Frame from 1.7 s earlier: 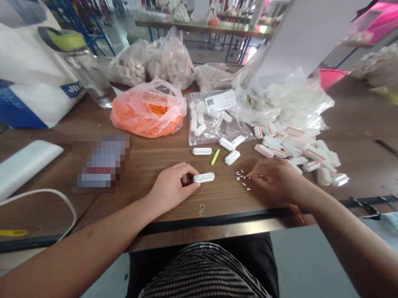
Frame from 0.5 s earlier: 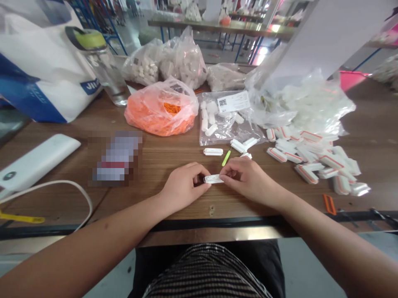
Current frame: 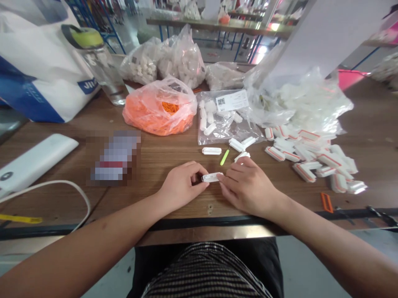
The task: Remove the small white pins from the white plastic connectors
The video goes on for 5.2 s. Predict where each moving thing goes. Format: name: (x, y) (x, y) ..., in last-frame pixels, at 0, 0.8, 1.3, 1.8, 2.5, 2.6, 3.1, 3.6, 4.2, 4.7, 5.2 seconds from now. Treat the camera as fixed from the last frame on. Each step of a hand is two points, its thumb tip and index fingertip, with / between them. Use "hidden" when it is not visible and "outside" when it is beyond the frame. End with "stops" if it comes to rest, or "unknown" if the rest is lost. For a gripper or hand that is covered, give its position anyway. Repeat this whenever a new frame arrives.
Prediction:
right hand: (223, 181)/(222, 185) (256, 173)/(257, 180) (228, 174)/(228, 179) (226, 174)/(224, 180) (252, 173)/(252, 178) (250, 173)/(250, 180) (227, 175)/(228, 180) (222, 176)/(223, 181) (256, 171)/(255, 177) (259, 177)/(254, 180) (260, 180)/(260, 185)

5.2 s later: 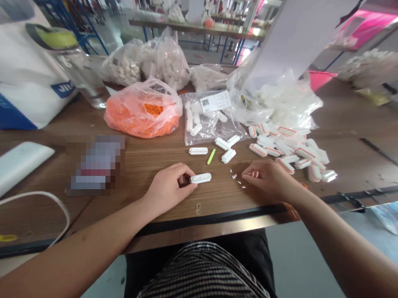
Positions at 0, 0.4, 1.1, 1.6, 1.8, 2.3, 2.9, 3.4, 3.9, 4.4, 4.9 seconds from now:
right hand: (245, 176)/(246, 182) (212, 175)/(212, 180) (226, 174)/(218, 173) (246, 186)/(248, 195) (246, 184)/(249, 194) (246, 186)/(246, 191) (212, 174)/(213, 181) (209, 179)/(212, 185) (243, 176)/(243, 182) (246, 181)/(242, 184) (235, 181)/(237, 187)

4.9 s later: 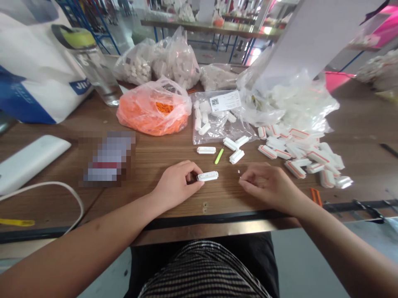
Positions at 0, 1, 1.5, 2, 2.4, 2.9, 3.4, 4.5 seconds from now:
green-handled pick tool: (219, 156) (219, 156) (219, 156) (243, 143) (242, 148) (237, 158) (243, 158) (237, 161)
right hand: (242, 181)/(244, 188) (217, 175)/(220, 180) (228, 158)/(221, 158) (234, 146)/(230, 150) (225, 150)/(223, 158) (219, 151)/(218, 166) (226, 151)/(222, 166) (221, 155)/(220, 169)

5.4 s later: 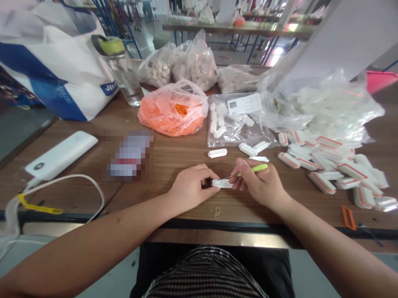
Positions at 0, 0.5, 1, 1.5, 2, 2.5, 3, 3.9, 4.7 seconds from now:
green-handled pick tool: (254, 170) (263, 171) (257, 170) (258, 170) (256, 172) (261, 174) (259, 174) (255, 171) (255, 174)

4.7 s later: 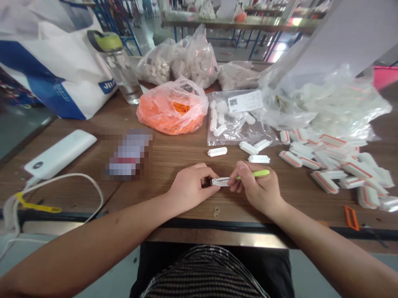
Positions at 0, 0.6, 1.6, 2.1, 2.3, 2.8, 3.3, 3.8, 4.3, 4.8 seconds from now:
green-handled pick tool: (256, 174) (259, 172) (261, 175) (258, 172) (255, 173) (256, 173) (260, 172) (261, 172) (257, 182) (262, 170)
right hand: (237, 162)/(232, 182) (242, 160)/(234, 179) (239, 163)/(235, 183) (239, 160)/(233, 181) (236, 162)/(233, 182) (237, 162)/(233, 181) (242, 161)/(235, 180) (241, 160)/(235, 180) (237, 170)/(234, 189) (243, 159)/(236, 179)

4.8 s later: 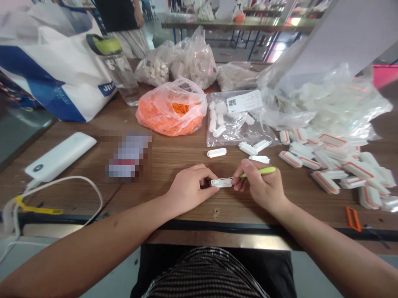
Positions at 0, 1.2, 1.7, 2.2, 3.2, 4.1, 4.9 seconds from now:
green-handled pick tool: (261, 171) (262, 176) (262, 171) (260, 171) (258, 177) (260, 180) (261, 174)
right hand: (242, 160)/(235, 180) (242, 163)/(235, 182) (242, 160)/(236, 179) (242, 159)/(236, 178) (238, 167)/(234, 187) (240, 168)/(237, 187) (241, 162)/(237, 183)

